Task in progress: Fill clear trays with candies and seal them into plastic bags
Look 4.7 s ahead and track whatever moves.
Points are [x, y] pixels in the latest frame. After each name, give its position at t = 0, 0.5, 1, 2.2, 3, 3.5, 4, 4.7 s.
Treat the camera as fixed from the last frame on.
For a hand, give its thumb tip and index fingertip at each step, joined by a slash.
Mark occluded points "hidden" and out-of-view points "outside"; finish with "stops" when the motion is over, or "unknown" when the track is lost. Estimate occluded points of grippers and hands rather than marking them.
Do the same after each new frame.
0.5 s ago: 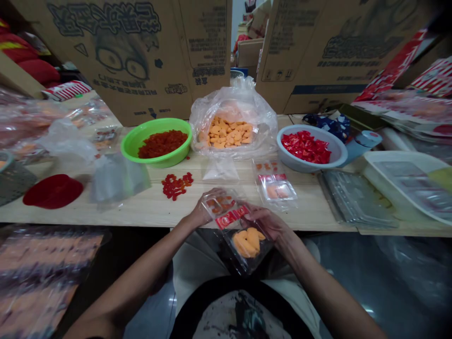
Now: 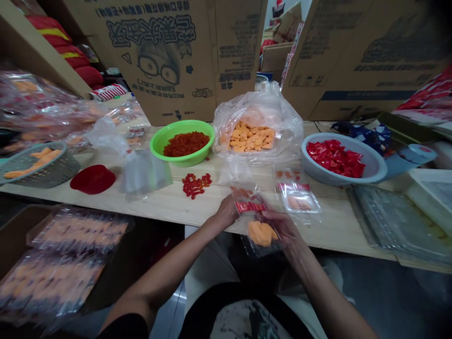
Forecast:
clear tray filled with candies: [255, 219] [246, 221] [261, 249] [244, 210] [232, 196] [235, 199] [248, 201] [255, 204]
clear plastic bag: [237, 183] [238, 190] [244, 205] [243, 199] [232, 188] [235, 192] [249, 197] [256, 201]
left hand: [252, 207]/[253, 202] [233, 205]/[235, 200] [227, 197]/[240, 189] [248, 218]/[247, 192] [238, 221]/[234, 204] [233, 225]/[227, 208] [229, 228]/[234, 215] [241, 226]/[251, 221]
right hand: [264, 216]/[257, 197] [258, 216]/[249, 194] [273, 236]/[267, 232] [253, 205]/[254, 194] [228, 191]/[227, 187] [229, 217]/[225, 208] [233, 229]/[226, 218] [248, 239]/[241, 231]

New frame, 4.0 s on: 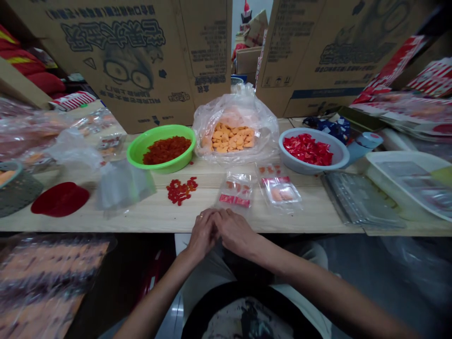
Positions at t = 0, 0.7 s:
left hand: [219, 230]/[222, 216] [229, 226]/[238, 219]
right hand: [223, 230]/[214, 220] [237, 237]/[230, 230]

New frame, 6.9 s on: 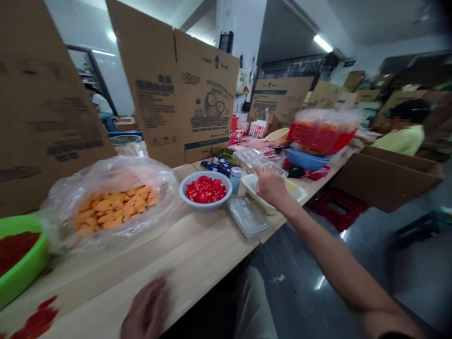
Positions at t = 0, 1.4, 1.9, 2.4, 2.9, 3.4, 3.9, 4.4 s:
clear compartment tray: [260, 162] [119, 292] [119, 292] [119, 292] [119, 292] [127, 284] [140, 300] [139, 305]
clear compartment tray: [260, 162] [184, 262] [154, 270] [166, 271] [168, 255] [176, 264] [177, 272] [177, 276]
spare empty clear trays: [260, 162] [183, 263] [152, 271] [165, 271] [170, 255] [266, 165] hidden hidden
left hand: [167, 296]/[166, 283] [112, 310]/[103, 331] [155, 281]/[159, 275] unknown
right hand: [260, 181]/[253, 168] [185, 261]/[183, 253] [160, 291]/[158, 278] [167, 289]/[165, 275] [183, 272]/[182, 262] [268, 189]/[272, 180] [228, 218]/[226, 211] [190, 290]/[181, 276]

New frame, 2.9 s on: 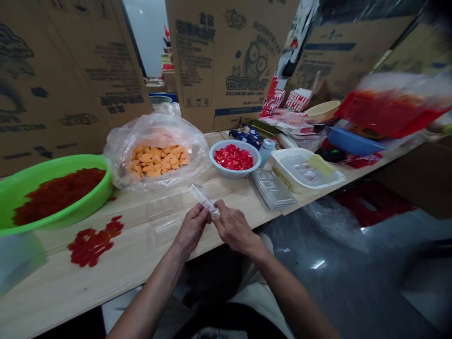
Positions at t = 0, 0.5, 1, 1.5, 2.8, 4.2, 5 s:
clear compartment tray: [165, 218] [171, 216] [179, 230] [178, 232] [166, 232] stops
clear compartment tray: [204, 202] [207, 212] [207, 218] [209, 220] [202, 215] stops
spare empty clear trays: [206, 202] [315, 134] hidden hidden hidden hidden hidden
left hand: [215, 208]/[215, 210] [194, 207]/[189, 213] [211, 239]/[207, 219] [217, 253]/[214, 237] [166, 206]/[170, 202] unknown
right hand: [216, 217]/[215, 210] [310, 161]/[317, 152] [257, 184]/[254, 178] [216, 233]/[209, 222] [187, 194]/[183, 193] [221, 204]/[217, 203] [178, 256]/[170, 246]

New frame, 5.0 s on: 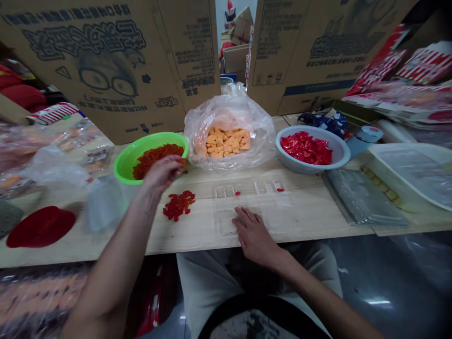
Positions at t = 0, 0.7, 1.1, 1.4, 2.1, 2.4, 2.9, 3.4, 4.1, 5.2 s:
handful of orange-red gummy candies: [179, 168] [209, 187] [216, 191] [210, 186] [218, 191] [226, 192] [226, 191] [229, 191] [230, 185] [259, 179]
left hand: [181, 166]/[181, 162] [213, 181]/[215, 182] [218, 194]/[215, 195] [212, 190]/[217, 186] [223, 194]/[223, 195] [230, 188]/[231, 189] [227, 187]/[229, 187] [229, 189]/[230, 190] [236, 178]/[238, 179] [260, 179]/[261, 180]

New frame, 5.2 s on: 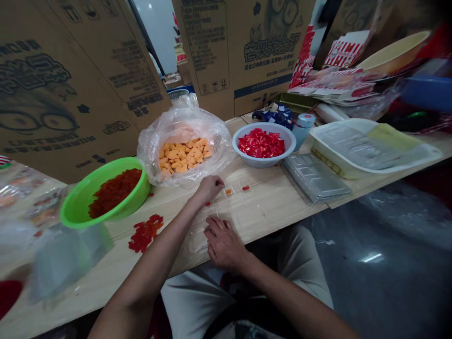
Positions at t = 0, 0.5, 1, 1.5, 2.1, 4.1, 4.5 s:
handful of orange-red gummy candies: [222, 186] [226, 185] [226, 188] [235, 188] [236, 186] [187, 212] [187, 212]
left hand: [222, 187]/[224, 187] [225, 183]/[229, 182] [223, 188]/[225, 188] [230, 185]/[235, 183] [231, 183]/[234, 183] [115, 182]/[117, 177] [237, 181]/[239, 180]
right hand: [208, 246]/[204, 233] [209, 246]/[204, 233] [208, 246]/[204, 233] [208, 246]/[205, 234] [208, 247]/[205, 235] [263, 193]/[254, 188] [262, 200]/[257, 194]

